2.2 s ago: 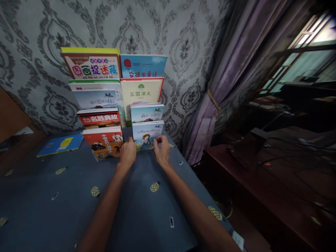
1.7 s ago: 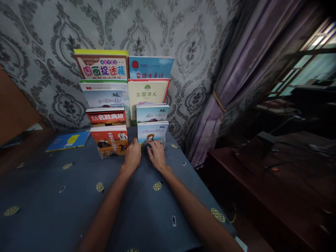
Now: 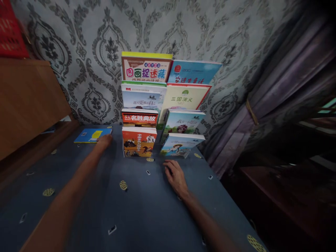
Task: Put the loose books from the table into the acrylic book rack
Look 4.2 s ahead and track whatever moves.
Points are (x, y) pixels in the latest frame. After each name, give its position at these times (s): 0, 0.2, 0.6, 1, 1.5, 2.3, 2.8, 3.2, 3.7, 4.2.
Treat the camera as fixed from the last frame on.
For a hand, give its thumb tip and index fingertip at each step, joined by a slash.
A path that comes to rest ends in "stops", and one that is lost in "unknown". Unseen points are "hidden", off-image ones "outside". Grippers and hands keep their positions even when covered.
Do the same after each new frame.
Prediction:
blue book with yellow heart on cover: (93, 135) (94, 144) (97, 170) (132, 220) (133, 221) (128, 221) (138, 223) (133, 226) (129, 229) (130, 229)
right hand: (166, 167)/(161, 166) (166, 168)/(161, 166) (164, 169)/(160, 167) (164, 171)/(159, 170) (115, 210)/(109, 199) (138, 190)/(137, 177) (150, 203)/(151, 188) (151, 204)/(151, 189) (151, 205)/(151, 189) (145, 213)/(139, 197)

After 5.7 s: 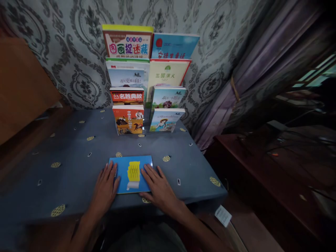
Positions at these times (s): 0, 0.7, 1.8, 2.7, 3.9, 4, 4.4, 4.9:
blue book with yellow heart on cover: (130, 174) (135, 190) (133, 154) (133, 154) (139, 166) stops
left hand: (117, 177)/(117, 164) (118, 215)/(119, 186) (118, 149)/(116, 145) (126, 151)/(126, 142) (138, 154)/(137, 151) (143, 152)/(144, 146) (154, 173)/(157, 163) (156, 190)/(161, 187)
right hand: (141, 194)/(139, 170) (153, 210)/(146, 187) (147, 148)/(148, 141) (142, 150)/(142, 143) (151, 145)/(147, 140) (153, 145)/(149, 139) (153, 144)/(150, 138) (139, 156)/(135, 151)

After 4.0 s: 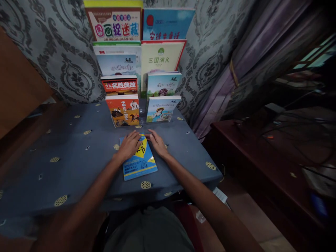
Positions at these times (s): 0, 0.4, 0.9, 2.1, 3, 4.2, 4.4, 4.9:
blue book with yellow heart on cover: (138, 155) (138, 154) (136, 154) (135, 155) (138, 139) (139, 134) (144, 132) (152, 127)
left hand: (140, 142)/(141, 137) (151, 162)/(154, 152) (154, 177)/(159, 174) (125, 146)/(120, 138) (123, 125)/(125, 127) (124, 126)/(128, 126) (133, 127)/(135, 124) (141, 125)/(143, 123)
right hand: (149, 134)/(146, 129) (150, 133)/(146, 129) (137, 147)/(132, 142) (140, 155)/(141, 144) (147, 134)/(147, 132) (152, 129)/(149, 130) (157, 127)/(154, 128) (165, 125)/(161, 124)

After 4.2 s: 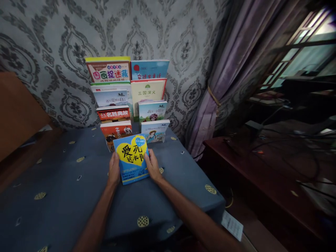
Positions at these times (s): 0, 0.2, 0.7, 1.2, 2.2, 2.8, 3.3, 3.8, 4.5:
blue book with yellow heart on cover: (133, 159) (138, 157) (146, 151) (146, 153) (145, 154) (143, 153) (132, 165) (133, 167) (138, 168)
left hand: (118, 152)/(122, 150) (126, 152)/(128, 148) (134, 149)/(136, 147) (136, 152)/(135, 146) (137, 146)/(132, 138) (132, 147)/(130, 144) (124, 156)/(122, 156) (120, 158)/(118, 158) (122, 156)/(119, 158)
right hand: (145, 153)/(142, 154) (150, 151)/(147, 151) (157, 148)/(154, 147) (160, 132)/(157, 137) (152, 143)/(146, 135) (154, 152)/(153, 154) (141, 159)/(141, 157) (148, 159)/(153, 162) (150, 163)/(150, 156)

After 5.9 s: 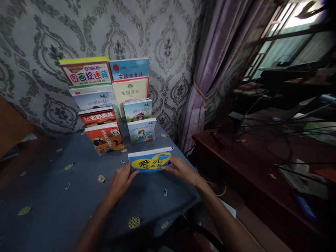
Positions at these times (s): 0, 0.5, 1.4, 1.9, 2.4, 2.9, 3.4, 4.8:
blue book with yellow heart on cover: (150, 162) (147, 139) (144, 123) (143, 123) (142, 127) stops
left hand: (137, 169)/(136, 170) (134, 144)/(131, 141) (133, 130)/(130, 128) (134, 129)/(131, 127) (134, 133)/(132, 130) (135, 134)/(130, 132) (133, 133)/(129, 130) (132, 133)/(129, 129)
right hand: (160, 167)/(157, 164) (153, 142)/(151, 142) (151, 126)/(149, 122) (152, 127)/(149, 122) (151, 129)/(150, 127) stops

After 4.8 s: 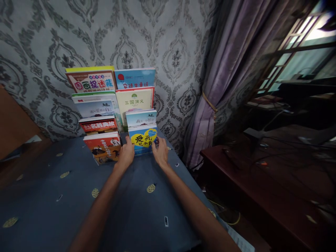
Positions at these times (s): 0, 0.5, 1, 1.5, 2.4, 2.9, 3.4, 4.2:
left hand: (133, 144)/(130, 139) (132, 144)/(129, 138) (132, 144)/(130, 139) (132, 144)/(130, 139) (132, 145)/(130, 140) (131, 146)/(130, 140) (130, 147)/(130, 141) (131, 154)/(128, 142)
right hand: (154, 143)/(154, 136) (153, 142)/(153, 133) (152, 145)/(154, 135) (152, 144)/(154, 134) (153, 144)/(153, 135) (154, 146)/(153, 138) (153, 148)/(153, 141) (158, 135)/(157, 130)

